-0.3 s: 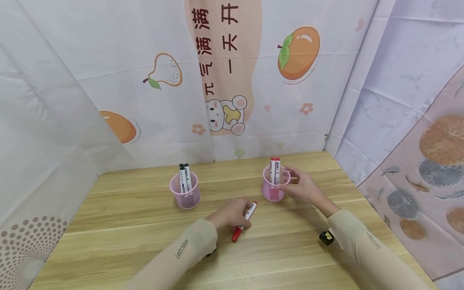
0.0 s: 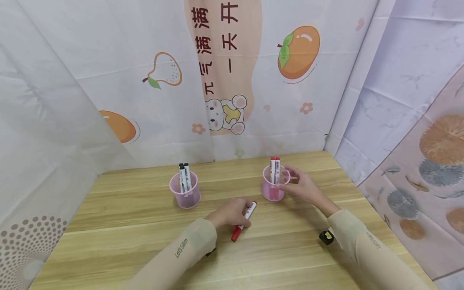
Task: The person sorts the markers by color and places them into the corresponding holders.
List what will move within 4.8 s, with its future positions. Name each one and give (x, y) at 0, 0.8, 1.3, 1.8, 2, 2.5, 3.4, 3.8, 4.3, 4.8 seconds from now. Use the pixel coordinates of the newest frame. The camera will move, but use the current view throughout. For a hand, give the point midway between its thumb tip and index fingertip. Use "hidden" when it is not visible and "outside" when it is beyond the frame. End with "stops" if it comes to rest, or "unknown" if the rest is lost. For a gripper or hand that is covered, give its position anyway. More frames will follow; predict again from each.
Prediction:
white marker with red cap: (244, 222) (245, 220) (248, 212) (257, 196) (259, 192) (272, 179) (278, 163) (276, 161) (276, 165) (277, 171)
left hand: (249, 220) (249, 217) (253, 209) (261, 191) (264, 181) (275, 167) (281, 150) (278, 148) (278, 151) (280, 158)

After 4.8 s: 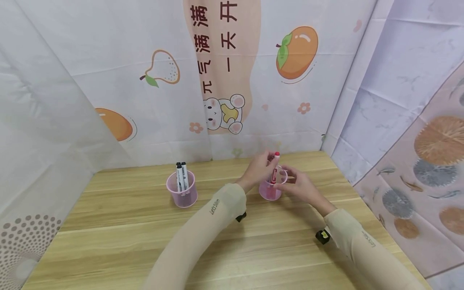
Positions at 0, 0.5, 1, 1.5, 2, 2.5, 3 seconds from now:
left hand: (278, 157) (278, 160) (278, 163) (276, 162) (275, 162) (263, 170) (228, 193)

